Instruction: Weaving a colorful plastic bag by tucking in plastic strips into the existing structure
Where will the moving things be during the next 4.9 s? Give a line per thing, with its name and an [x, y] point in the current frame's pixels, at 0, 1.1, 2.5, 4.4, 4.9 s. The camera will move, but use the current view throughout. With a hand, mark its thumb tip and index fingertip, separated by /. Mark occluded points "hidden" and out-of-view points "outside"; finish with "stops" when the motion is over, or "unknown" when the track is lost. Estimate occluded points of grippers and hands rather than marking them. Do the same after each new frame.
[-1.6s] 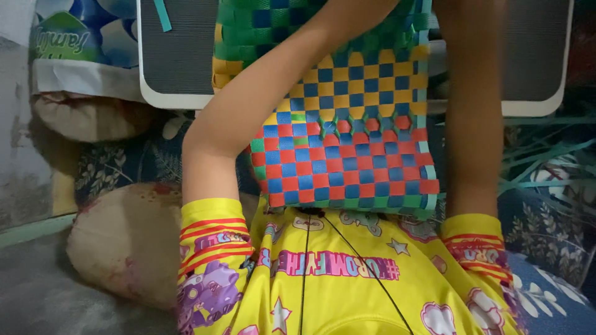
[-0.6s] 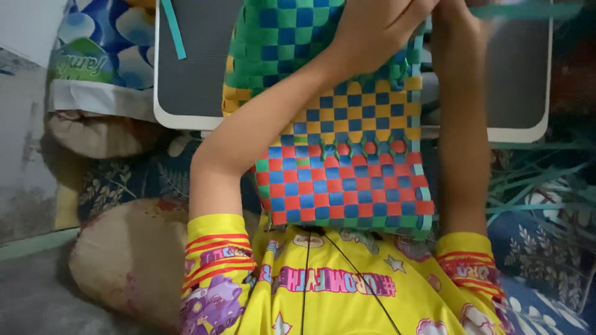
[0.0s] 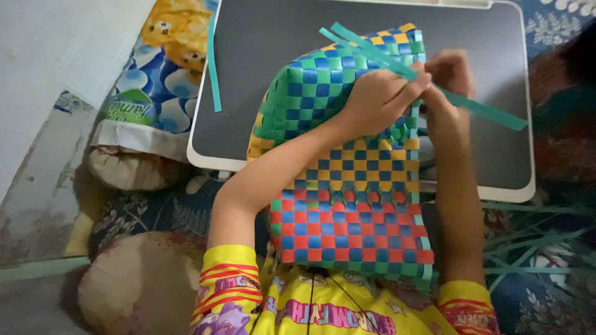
bunch of teal plastic strips: [419, 81] [221, 78] hidden hidden hidden
left hand: [425, 81]/[400, 109] [263, 58]/[271, 56] unknown
right hand: [420, 78]/[430, 73] [371, 106]/[379, 89] [373, 97]/[380, 84] unknown

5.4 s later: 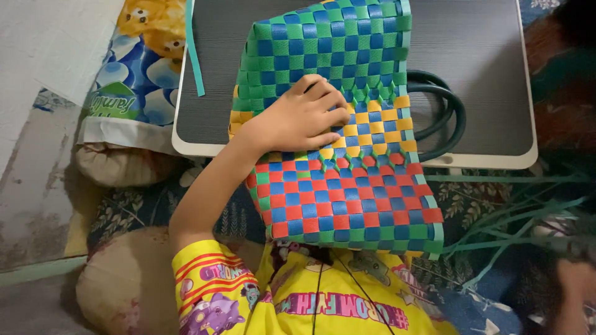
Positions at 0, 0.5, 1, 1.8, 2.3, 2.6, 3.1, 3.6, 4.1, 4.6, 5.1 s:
colorful woven plastic bag: [333, 128] [334, 129] [334, 129] [335, 128] [344, 109] [346, 113] [348, 116] stops
teal plastic strip: hidden hidden hidden [491, 185] [551, 184] [549, 219] [448, 190] [430, 195] [403, 201] [406, 264] [449, 216]
left hand: [341, 136]/[342, 120] [341, 136]/[342, 122] [341, 138]/[343, 122] [342, 135]/[340, 121] [354, 104]/[356, 94] [361, 108]/[358, 99] [388, 154]/[393, 131] [420, 172]/[436, 129] [428, 116]/[420, 157] [443, 218]/[497, 197] [481, 193]/[541, 162]
right hand: [563, 260]/[571, 272] [519, 240]/[551, 239] [484, 234]/[488, 230] [524, 176]/[524, 195] [556, 212]/[537, 230] [538, 255]/[543, 266] [458, 247]/[478, 257] [425, 262]/[447, 263] [407, 282]/[426, 274] [417, 272]/[437, 238] [442, 232]/[464, 213]

